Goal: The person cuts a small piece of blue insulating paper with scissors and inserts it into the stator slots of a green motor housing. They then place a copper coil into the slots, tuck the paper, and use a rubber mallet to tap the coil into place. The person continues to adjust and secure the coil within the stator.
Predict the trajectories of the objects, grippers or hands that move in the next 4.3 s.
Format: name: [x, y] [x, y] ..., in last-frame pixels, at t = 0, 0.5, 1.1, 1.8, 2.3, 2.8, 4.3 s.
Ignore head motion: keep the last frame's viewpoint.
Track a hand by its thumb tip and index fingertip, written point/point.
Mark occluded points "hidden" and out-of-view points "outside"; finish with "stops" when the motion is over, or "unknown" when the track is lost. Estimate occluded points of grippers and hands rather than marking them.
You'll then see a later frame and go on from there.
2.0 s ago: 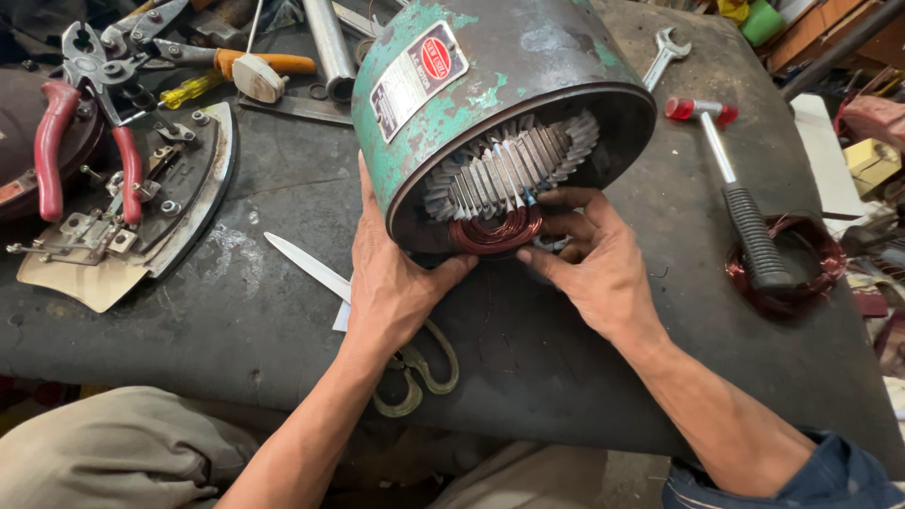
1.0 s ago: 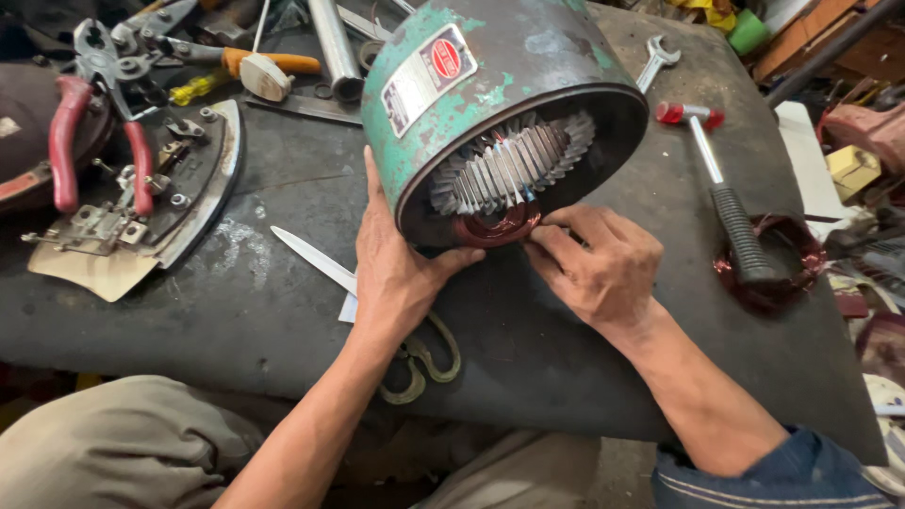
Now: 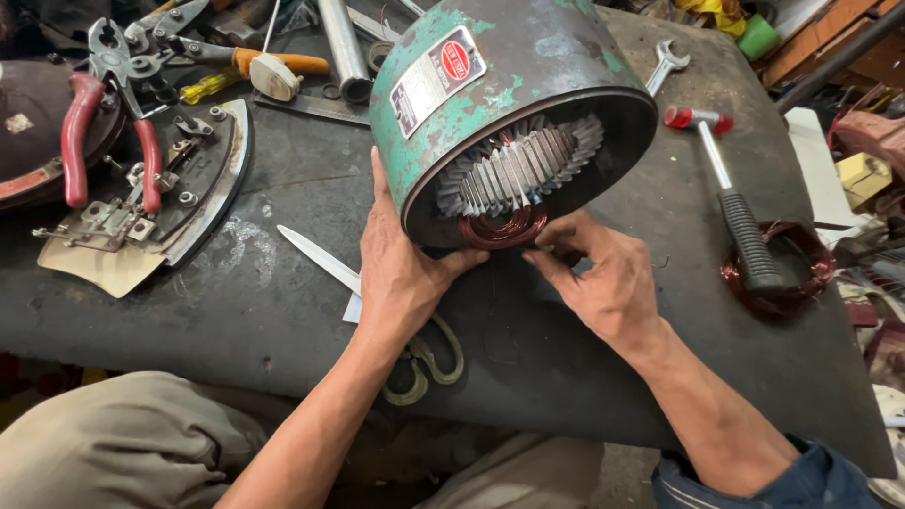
left hand: [484, 258]/[403, 149] [483, 253]/[381, 149] [482, 249]/[379, 147] [485, 252]/[381, 148] [482, 251]/[371, 145] [482, 254]/[376, 148] [481, 245]/[357, 132]
right hand: [530, 253]/[546, 233] [529, 253]/[529, 217] [525, 258]/[533, 217] [536, 252]/[520, 213] [544, 221]/[536, 216] [528, 247]/[534, 225] [533, 241]/[521, 221]

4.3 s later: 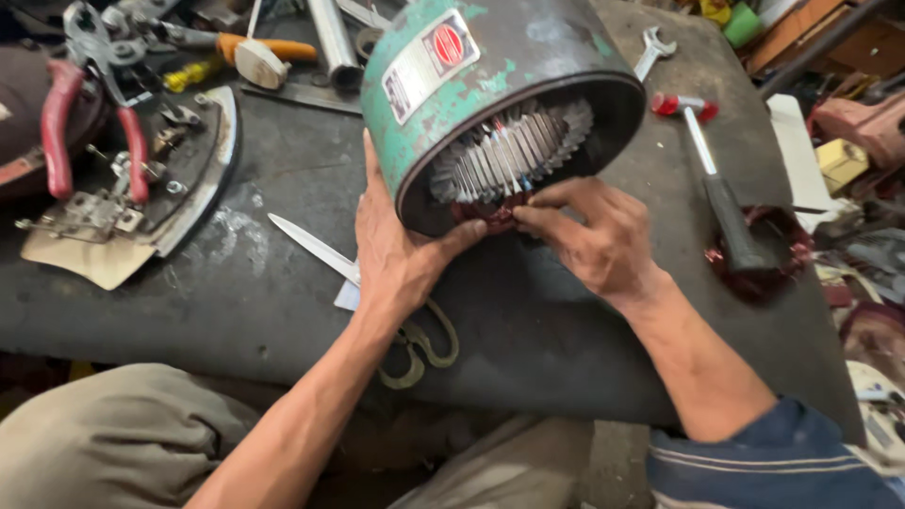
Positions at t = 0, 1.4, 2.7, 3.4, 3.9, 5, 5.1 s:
red-tipped mallet with black grip: [714, 181] [499, 422] [470, 399] [606, 341] [634, 303] [667, 270] [662, 278]
small concentric copper winding coil: [491, 215] [469, 243] [452, 240] [460, 234] [478, 227] [495, 223] [491, 226]
left hand: [482, 231]/[360, 123] [463, 263]/[311, 155] [457, 259]/[293, 147] [453, 259]/[299, 147] [470, 248]/[327, 143] [480, 243]/[347, 139] [480, 240]/[344, 137]
right hand: [531, 227]/[520, 208] [466, 435]/[526, 371] [440, 423]/[498, 351] [602, 370]/[611, 311] [633, 309]/[615, 259] [661, 273]/[640, 234] [646, 284]/[618, 245]

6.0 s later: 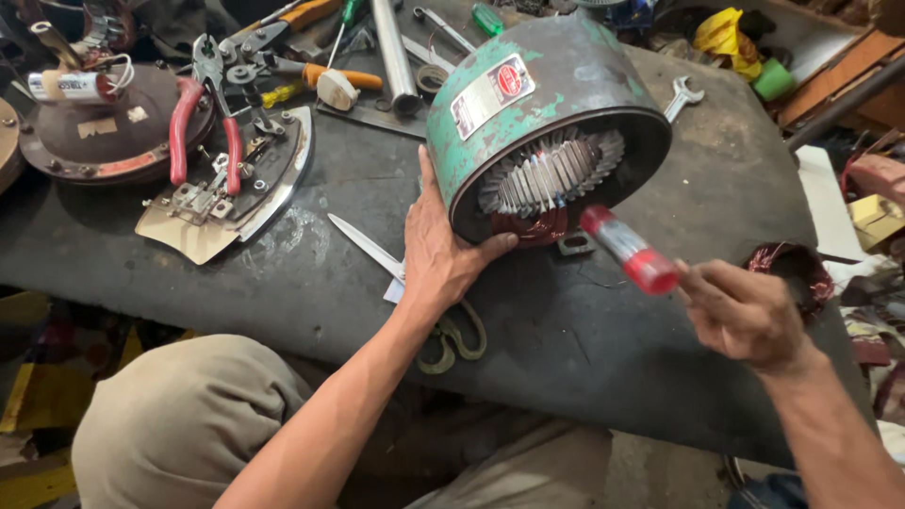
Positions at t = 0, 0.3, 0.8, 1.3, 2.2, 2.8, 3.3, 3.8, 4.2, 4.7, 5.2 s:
red-tipped mallet with black grip: [693, 286] [688, 283] [712, 287] stops
small concentric copper winding coil: [530, 226] [527, 227] [529, 226] [519, 219] [512, 207] [517, 216] [527, 211] [527, 216] [517, 212] [515, 208] [528, 219]
left hand: [513, 238]/[414, 145] [511, 240]/[411, 146] [508, 240]/[409, 149] [519, 240]/[409, 143] [511, 231]/[415, 137] [510, 238]/[410, 141] [511, 235]/[412, 138] [513, 235]/[411, 137] [508, 235]/[406, 138] [515, 233]/[427, 133] [506, 220]/[411, 142]
right hand: [684, 287]/[657, 254] [698, 301]/[671, 262] [583, 259]/[590, 215] [549, 224]/[541, 183] [531, 230]/[519, 166] [555, 226]/[542, 181] [557, 235]/[563, 208] [576, 214]/[577, 198] [557, 225]/[557, 201] [568, 212]/[553, 203] [559, 239]/[557, 220]

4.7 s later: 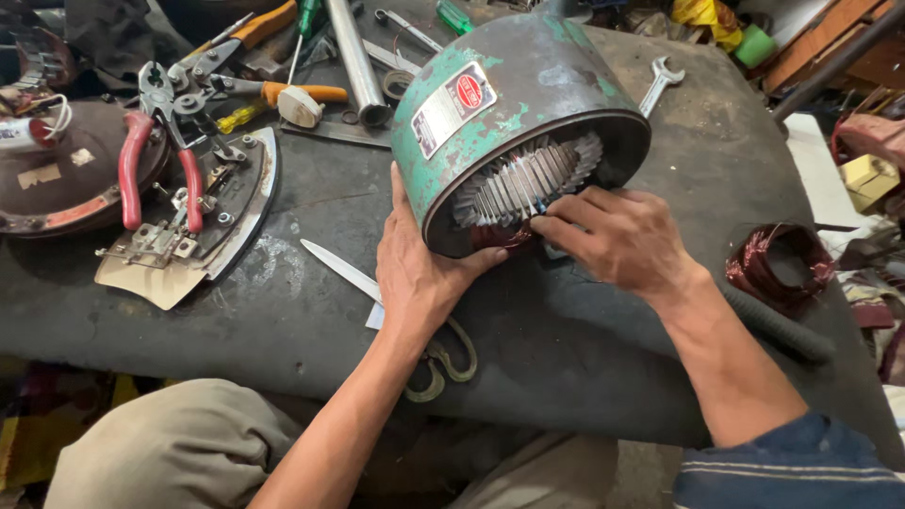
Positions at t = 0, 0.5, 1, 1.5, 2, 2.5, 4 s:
small concentric copper winding coil: [502, 236] [517, 249] [536, 254] [531, 250] [523, 250] [523, 249] [526, 243]
left hand: [505, 258]/[399, 161] [494, 247]/[383, 171] [542, 361]/[488, 256] [526, 311]/[500, 228] [512, 291]/[477, 227] [517, 292]/[491, 228] [527, 307]/[508, 228]
right hand: [560, 231]/[543, 222] [553, 262]/[549, 243] [583, 375]/[570, 362] [624, 289]/[635, 259] [571, 266]/[564, 251] [574, 246]/[562, 240] [543, 271]/[547, 261]

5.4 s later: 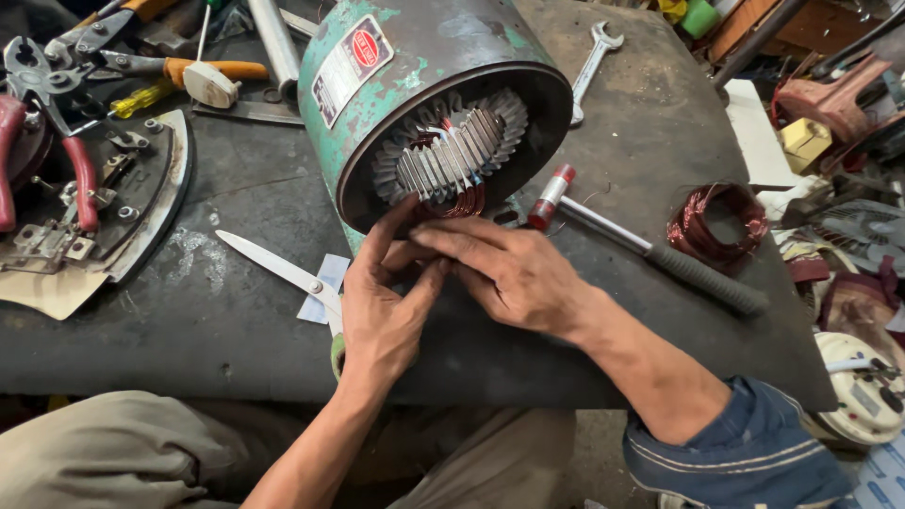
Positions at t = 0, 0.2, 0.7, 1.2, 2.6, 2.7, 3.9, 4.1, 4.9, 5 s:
red-tipped mallet with black grip: [653, 252] [653, 252] [627, 220] [647, 178] [655, 212] stops
small concentric copper winding coil: [452, 202] [446, 210] [443, 212] [443, 212] [446, 215] [445, 216] [454, 221] [455, 216] [467, 219] [464, 218]
left hand: [449, 266]/[411, 195] [452, 275]/[441, 213] [427, 287]/[459, 234] [427, 311]/[457, 258] [460, 298]/[461, 214] [461, 305]/[458, 215] [463, 293]/[466, 243] [452, 289]/[441, 232] [431, 225]/[437, 176] [421, 225]/[425, 171]
right hand: [463, 270]/[427, 235] [555, 199]/[531, 189] [583, 213]/[563, 163] [597, 139]/[597, 116] [468, 271]/[457, 244] [468, 274]/[453, 246] [473, 273]/[468, 238] [479, 276]/[465, 247] [472, 297]/[458, 267] [464, 299]/[464, 276]

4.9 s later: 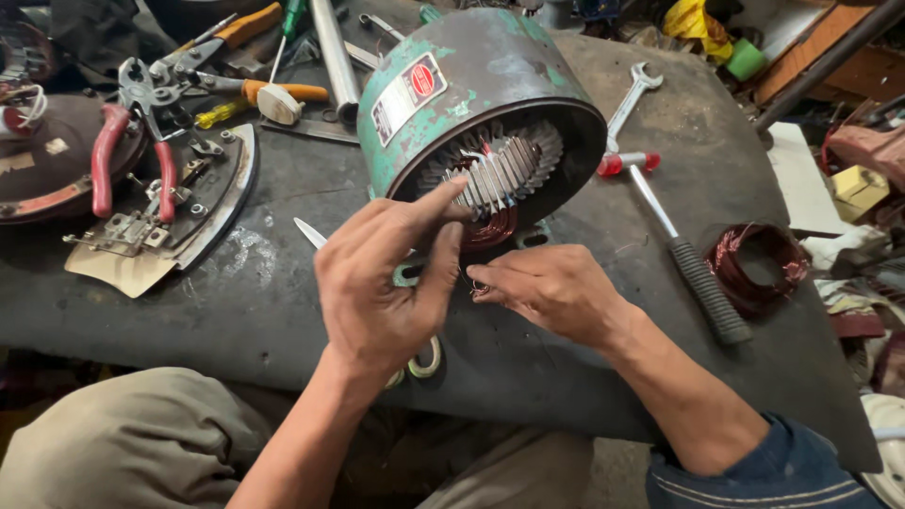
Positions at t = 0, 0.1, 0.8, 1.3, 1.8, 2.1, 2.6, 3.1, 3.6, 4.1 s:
small concentric copper winding coil: [488, 230] [485, 230] [475, 231] [474, 230] [475, 228] [469, 224] [461, 226] stops
left hand: [452, 225]/[459, 180] [443, 224]/[450, 175] [541, 295]/[547, 278] [523, 294]/[529, 281] [523, 299]/[527, 286] [516, 280]/[518, 283] [513, 276]/[507, 276] [508, 273]/[506, 274] [512, 283]/[510, 280] [505, 278]/[497, 280]
right hand: [487, 303]/[476, 273] [480, 305]/[481, 283] [559, 285]/[556, 244] [564, 291]/[565, 263] [560, 297]/[566, 267] [582, 223]/[589, 212] [541, 266]/[545, 269] [531, 245]/[537, 249] [563, 225]/[570, 215] [531, 249]/[534, 242]

